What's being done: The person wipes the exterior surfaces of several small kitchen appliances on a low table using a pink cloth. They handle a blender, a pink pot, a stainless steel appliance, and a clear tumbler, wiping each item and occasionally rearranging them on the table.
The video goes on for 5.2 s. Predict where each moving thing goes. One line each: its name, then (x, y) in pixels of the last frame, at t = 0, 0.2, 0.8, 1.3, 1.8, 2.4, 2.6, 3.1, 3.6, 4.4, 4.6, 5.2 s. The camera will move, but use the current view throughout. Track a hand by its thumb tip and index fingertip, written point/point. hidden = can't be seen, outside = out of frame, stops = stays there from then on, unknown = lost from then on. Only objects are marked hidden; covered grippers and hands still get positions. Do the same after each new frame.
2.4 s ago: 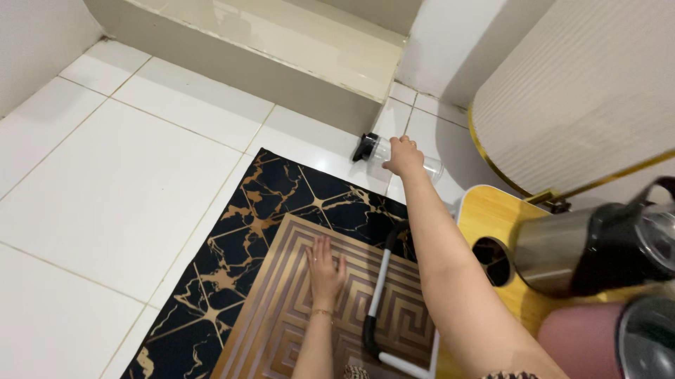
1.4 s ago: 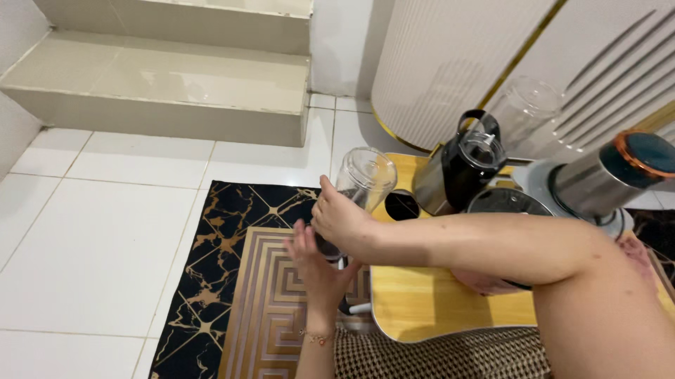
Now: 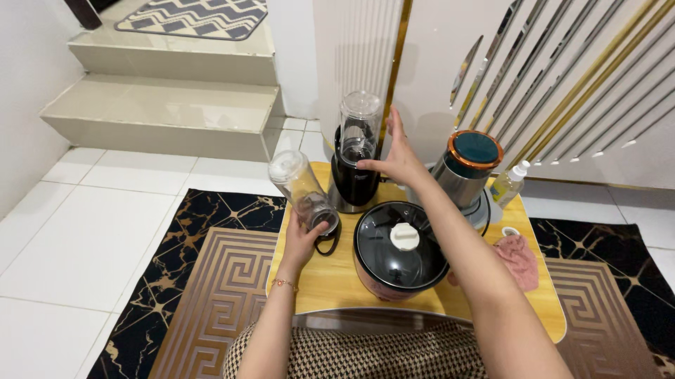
clear tumbler with black lid: (304, 194) (306, 196) (278, 220) (407, 135) (396, 157) (402, 130) (397, 113) (419, 138) (412, 137) (395, 173) stops
black blender with clear jar: (355, 160) (358, 166) (343, 191) (330, 184) (341, 188) (343, 185) (343, 184) (342, 181) (342, 181) (347, 181) stops
left hand: (327, 225)/(308, 197) (326, 228)/(303, 198) (307, 253)/(289, 226) (402, 200)/(366, 139) (353, 216)/(316, 179) (353, 213)/(316, 178) (355, 211)/(313, 175) (413, 209)/(383, 161) (355, 216)/(302, 176) (357, 222)/(312, 185) (356, 224)/(312, 188) (360, 222)/(317, 190)
right hand: (360, 166)/(396, 109) (352, 166)/(383, 113) (341, 189)/(365, 133) (390, 189)/(431, 98) (388, 162)/(419, 117) (389, 147)/(422, 102) (397, 138)/(404, 91) (438, 146)/(423, 136) (407, 146)/(410, 100) (389, 190)/(391, 137) (394, 188)/(398, 139) (403, 182)/(401, 142)

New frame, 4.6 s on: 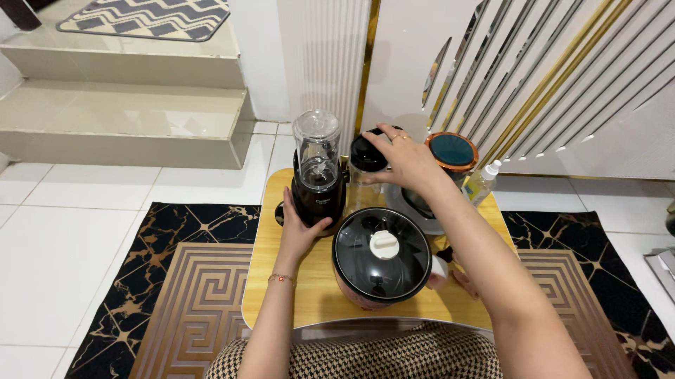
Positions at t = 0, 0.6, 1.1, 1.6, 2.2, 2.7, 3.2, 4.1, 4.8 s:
pink pot with glass lid: (381, 259) (381, 259) (381, 259) (373, 244) (373, 241) (372, 244) (371, 244) (367, 244) (379, 246)
pink cloth: (465, 282) (465, 282) (465, 282) (465, 282) (465, 282) (465, 282) (480, 260) (489, 260) (361, 319)
black power cord with plug: (445, 254) (445, 254) (445, 254) (445, 254) (462, 242) (409, 197) (410, 203) stops
left hand: (331, 220)/(282, 186) (334, 218)/(287, 188) (325, 229)/(282, 209) (365, 282)/(321, 244) (360, 279)/(323, 246) (355, 282)/(322, 249) (371, 292)/(323, 250) (372, 294)/(325, 254) (290, 291)/(261, 275)
right hand: (367, 182)/(368, 132) (375, 175)/(371, 134) (395, 176)/(396, 134) (423, 256)/(434, 236) (468, 236)/(467, 221) (412, 206)/(423, 200) (481, 239)/(499, 225) (468, 281)/(472, 258) (336, 339)/(338, 326)

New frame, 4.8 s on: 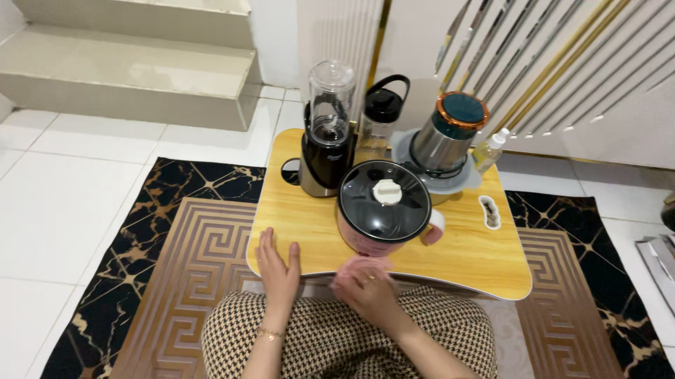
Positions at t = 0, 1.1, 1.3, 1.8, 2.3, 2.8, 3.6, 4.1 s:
pink cloth: (362, 274) (463, 278) (450, 255) (438, 264) (456, 235) (484, 248) (491, 263) (491, 263)
left hand: (296, 246)/(269, 229) (318, 225)/(291, 204) (331, 212)/(315, 197) (332, 217)/(323, 204) (334, 220)/(330, 207) (315, 234)/(320, 244) (390, 281)/(394, 249) (350, 255)/(374, 234)
right hand: (337, 292)/(339, 280) (471, 256)/(458, 250) (438, 236)/(441, 212) (433, 263)/(440, 237) (441, 233)/(448, 216) (469, 250)/(472, 244) (440, 290)/(415, 251) (459, 259)/(436, 236)

